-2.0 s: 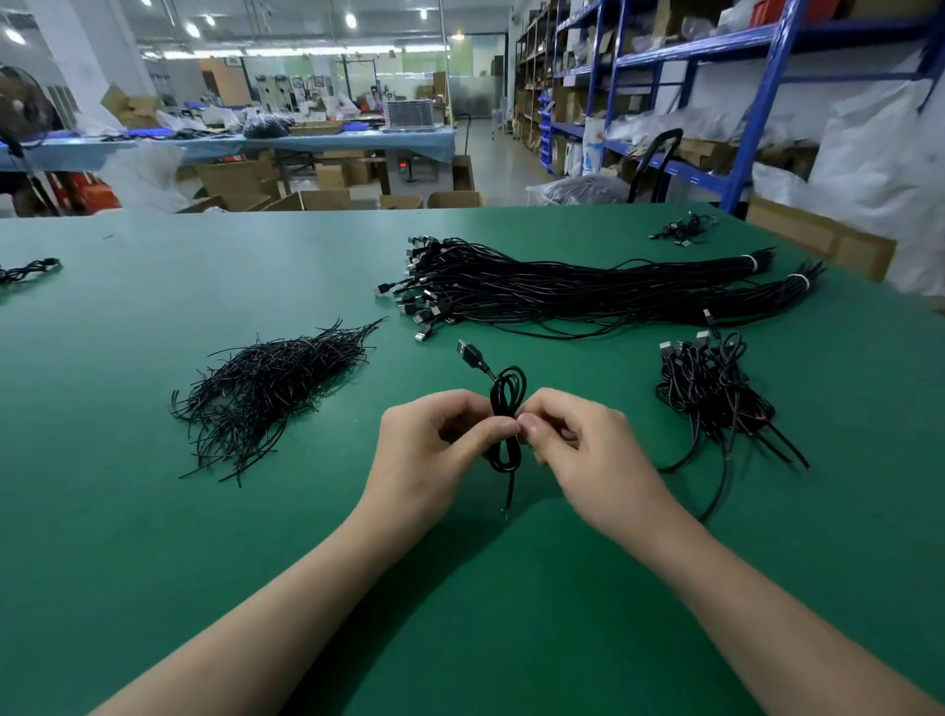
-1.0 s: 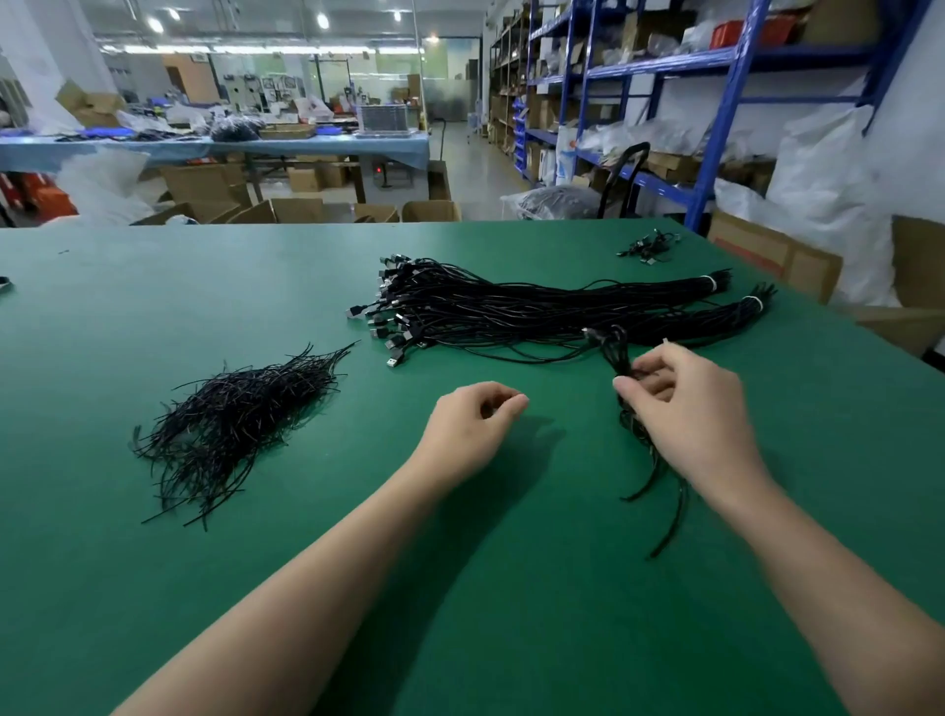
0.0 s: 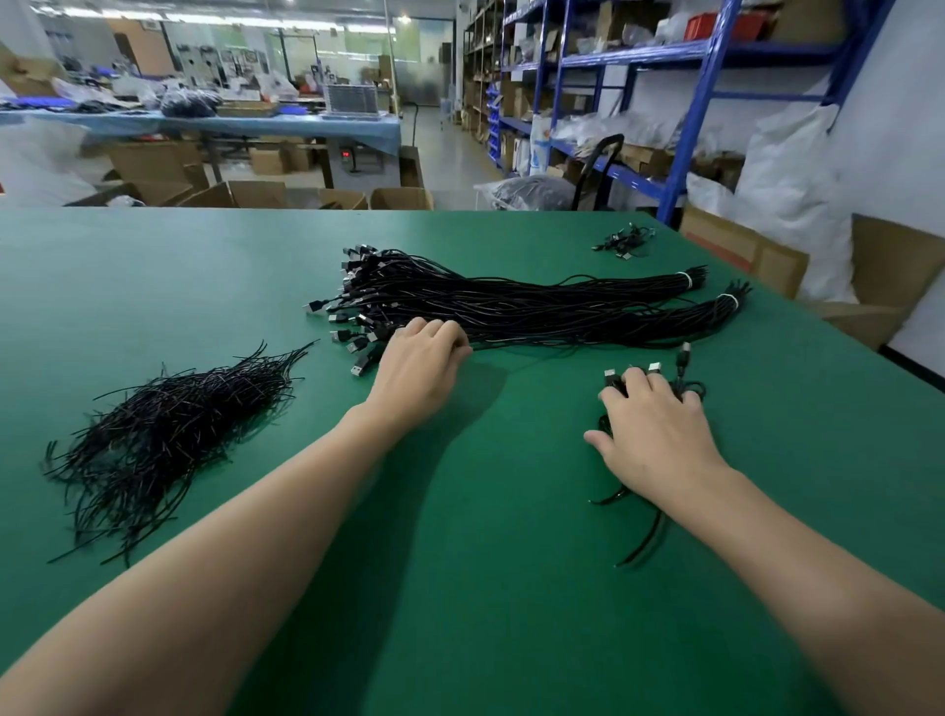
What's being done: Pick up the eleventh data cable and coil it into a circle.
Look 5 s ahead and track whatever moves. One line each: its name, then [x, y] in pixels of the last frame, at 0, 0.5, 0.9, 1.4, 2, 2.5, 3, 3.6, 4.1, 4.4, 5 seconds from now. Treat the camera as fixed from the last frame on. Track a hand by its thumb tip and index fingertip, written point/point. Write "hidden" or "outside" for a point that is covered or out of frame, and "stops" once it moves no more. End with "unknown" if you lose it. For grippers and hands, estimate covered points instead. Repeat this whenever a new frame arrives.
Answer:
black USB data cable: hidden [483, 346] [427, 345] [491, 391] [394, 392] [442, 430] [466, 446] [496, 450] [479, 442] [408, 452] [523, 429]
left hand: [462, 345]/[453, 347] [481, 348]/[481, 327] [426, 324]/[421, 328] [467, 407]/[471, 423] [397, 431]/[405, 442] [436, 493]/[435, 526] [428, 481]/[440, 465] [421, 416]/[426, 458] [465, 491]/[472, 470] [436, 464]/[414, 470] [483, 472]/[513, 492]
right hand: [584, 425]/[607, 396] [554, 432]/[560, 386] [615, 438]/[616, 420] [500, 347]/[466, 367] [384, 343]/[355, 369] [442, 373]/[406, 396] [450, 389]/[423, 410] [449, 314]/[409, 362] [447, 312]/[407, 343] [423, 418]/[438, 509] [494, 344]/[456, 383]

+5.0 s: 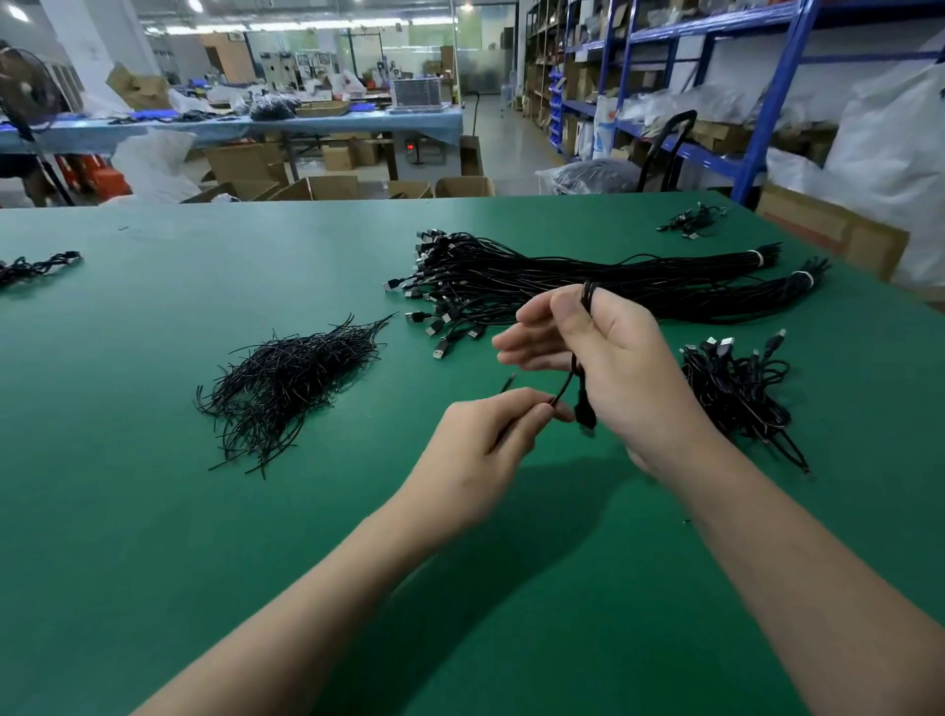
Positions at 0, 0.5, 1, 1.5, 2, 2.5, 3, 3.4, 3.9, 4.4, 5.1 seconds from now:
black USB data cable: [580, 369] [550, 421] [579, 338] [488, 399] [553, 462] [539, 488] [546, 495] [506, 468] [517, 467] [528, 465] [544, 423]
left hand: [545, 407]/[570, 425] [521, 351]/[513, 366] [541, 407]/[543, 423] [524, 400]/[506, 374] [543, 446]/[520, 436] [523, 444]/[501, 445] [516, 445]/[494, 441] [522, 478]/[490, 465] [518, 458]/[494, 493] [519, 442]/[493, 465] [516, 426]/[537, 473]
right hand: [557, 295]/[525, 328] [529, 361]/[514, 444] [553, 306]/[533, 344] [515, 358]/[504, 457] [530, 443]/[499, 497] [530, 466]/[527, 474] [525, 466]/[529, 514] [509, 472]/[533, 483] [502, 474]/[528, 481] [525, 461]/[518, 480] [527, 411]/[509, 430]

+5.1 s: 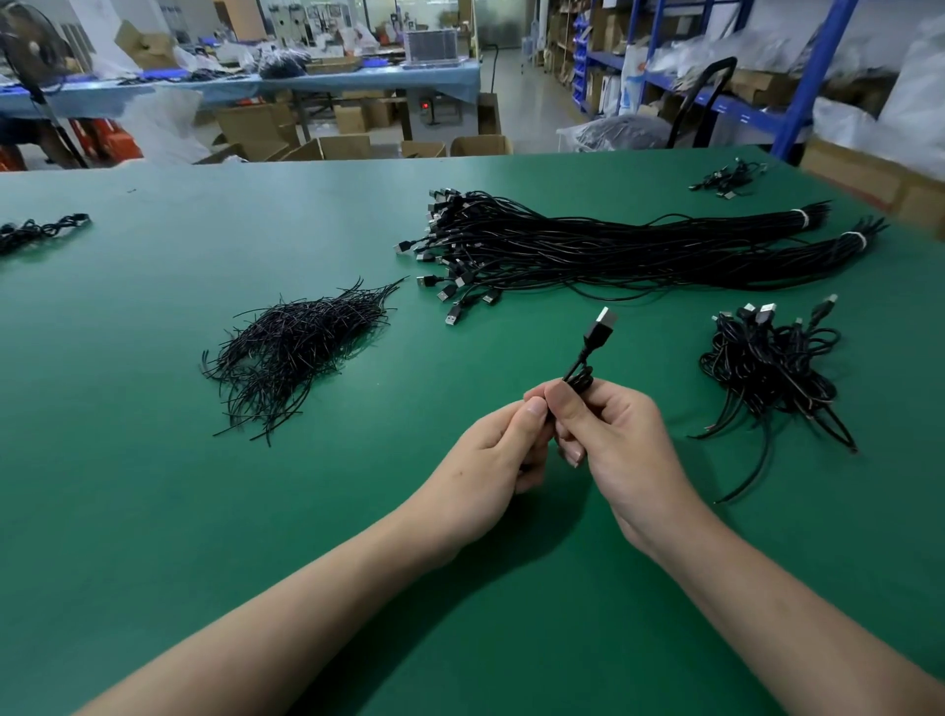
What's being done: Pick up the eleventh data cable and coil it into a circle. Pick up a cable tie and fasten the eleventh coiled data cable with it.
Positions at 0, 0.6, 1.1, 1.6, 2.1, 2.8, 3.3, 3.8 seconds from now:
black USB data cable: [569, 393] [553, 419] [560, 421] [565, 410] [556, 414] [553, 411] [552, 415] [561, 411]
black twist cable tie: hidden hidden [281, 393] [555, 383] [539, 394] [540, 391] [543, 405] [550, 411]
left hand: [536, 396]/[560, 447] [288, 399]/[299, 396] [278, 386]/[289, 389] [546, 387]/[552, 394] [532, 393]/[536, 400] [526, 391]/[539, 390] [550, 399]/[543, 407] [545, 395]/[559, 405]
right hand: [550, 380]/[529, 400] [549, 393]/[536, 421] [553, 395]/[539, 424] [564, 388]/[550, 408] [558, 389]/[553, 413] [552, 383]/[543, 392] [544, 403]/[540, 402] [558, 383]/[541, 391]

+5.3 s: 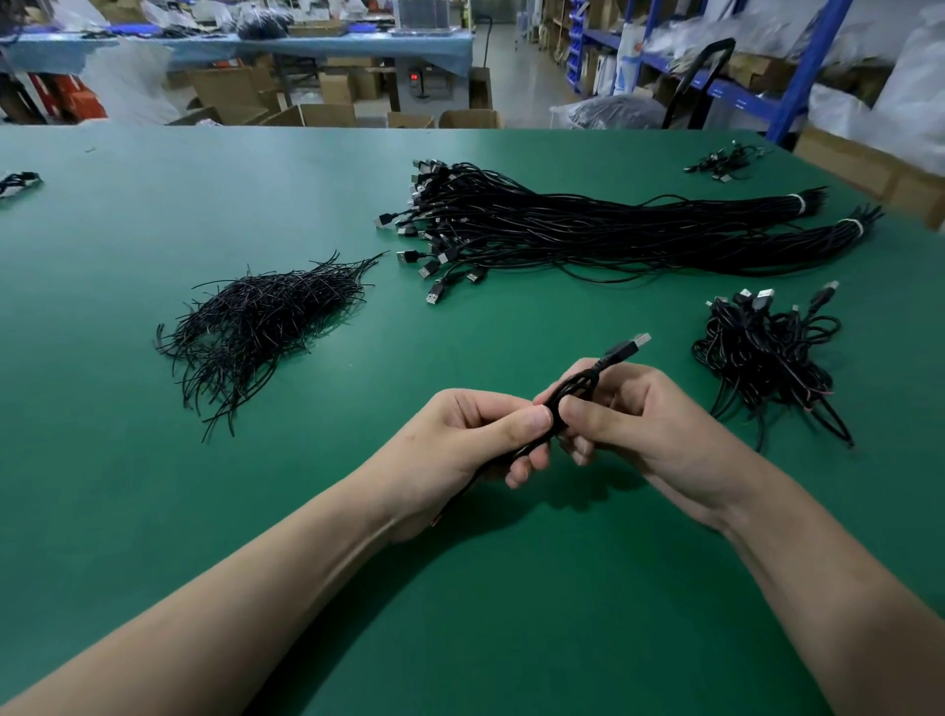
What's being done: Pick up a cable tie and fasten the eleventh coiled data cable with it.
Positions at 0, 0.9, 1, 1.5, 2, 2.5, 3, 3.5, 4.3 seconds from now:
black USB data cable: [552, 413] [525, 387] [525, 387] [540, 396] [541, 402] [529, 409] [518, 401] [524, 396] [528, 394]
black twist cable tie: [555, 415] [533, 399] [531, 400] [544, 407] [546, 408] [534, 412] [527, 407] [527, 403] [537, 396]
left hand: [552, 414]/[551, 457] [518, 387]/[531, 411] [518, 388]/[530, 410] [524, 391]/[550, 410] [530, 399]/[551, 416] [523, 402]/[532, 421] [500, 388]/[508, 412] [511, 381]/[520, 399] [532, 407]/[535, 381]
right hand: [554, 415]/[539, 414] [539, 404]/[547, 420] [536, 411]/[540, 421] [547, 414]/[562, 423] [550, 410]/[565, 423] [544, 417]/[536, 418] [538, 419]/[559, 436] [527, 419]/[539, 434] [540, 395]/[530, 386]

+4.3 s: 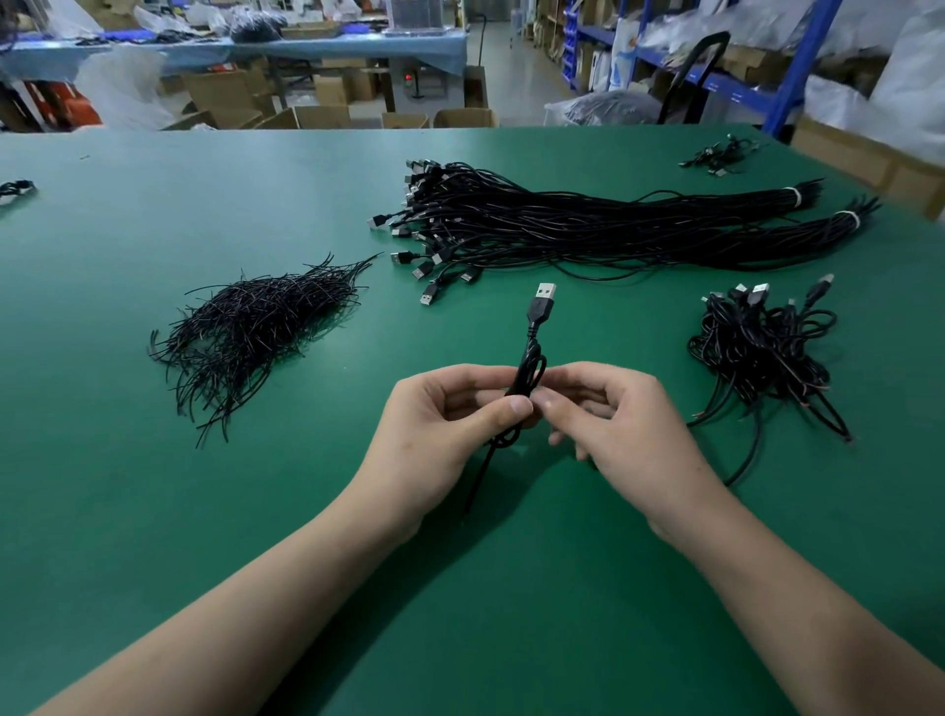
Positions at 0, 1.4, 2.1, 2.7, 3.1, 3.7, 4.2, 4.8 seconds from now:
black USB data cable: [521, 394] [511, 415] [506, 405] [490, 390] [502, 395] [504, 423] [508, 418] [522, 420]
black twist cable tie: [530, 396] [527, 415] [525, 407] [512, 398] [524, 400] [523, 430] [524, 420] [533, 423]
left hand: [525, 407]/[528, 380] [521, 425]/[523, 423] [522, 411]/[527, 393] [507, 386]/[511, 365] [517, 393]/[531, 370] [515, 430]/[523, 405] [522, 422]/[516, 396] [530, 428]/[537, 390]
right hand: [534, 394]/[523, 386] [530, 429]/[519, 421] [523, 422]/[536, 403] [530, 413]/[515, 414] [533, 405]/[536, 406] [523, 423]/[526, 418] [526, 422]/[520, 434] [532, 425]/[524, 435]

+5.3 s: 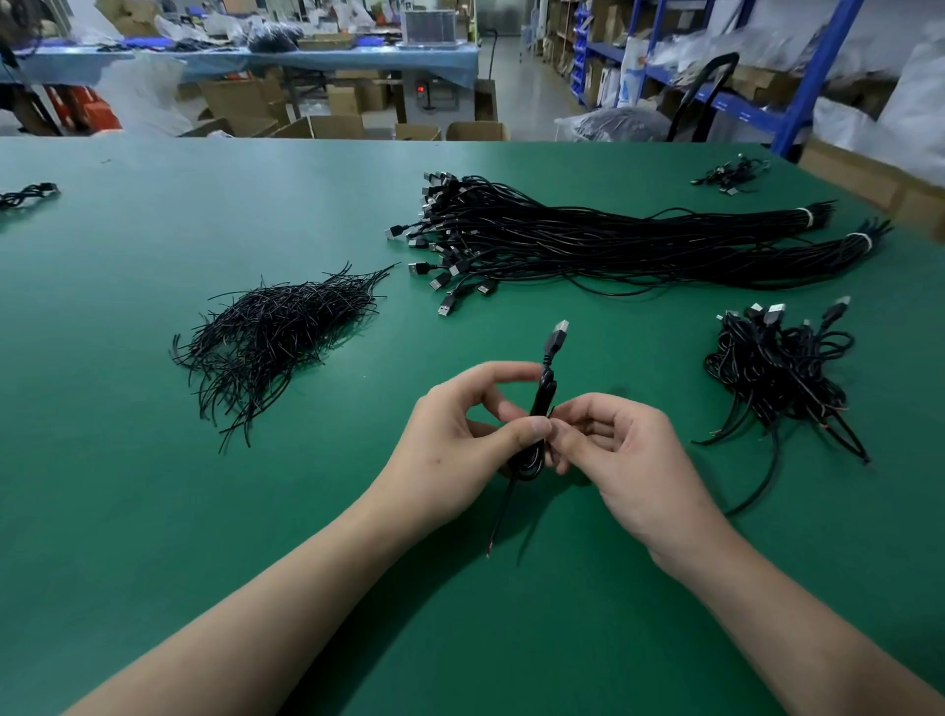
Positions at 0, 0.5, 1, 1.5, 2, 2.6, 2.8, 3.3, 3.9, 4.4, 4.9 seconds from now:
black twist cable tie: [549, 421] [554, 424] [554, 410] [562, 397] [562, 409] [564, 408] [557, 415] stops
left hand: [542, 419]/[542, 371] [520, 420]/[568, 392] [536, 423]/[534, 390] [549, 388]/[536, 381] [516, 417]/[559, 386] [531, 406]/[551, 392] [543, 411]/[539, 423] [533, 398]/[536, 342] [546, 408]/[530, 431] [534, 426]/[553, 396] [549, 415]/[546, 432]
right hand: [543, 427]/[544, 434] [550, 428]/[542, 439] [551, 412]/[552, 424] [566, 400]/[567, 413] [560, 407]/[557, 420] [560, 414]/[570, 448] [559, 420]/[558, 442] [558, 414]/[567, 446] [561, 416]/[564, 434] [555, 413]/[558, 447] [563, 417]/[566, 440]

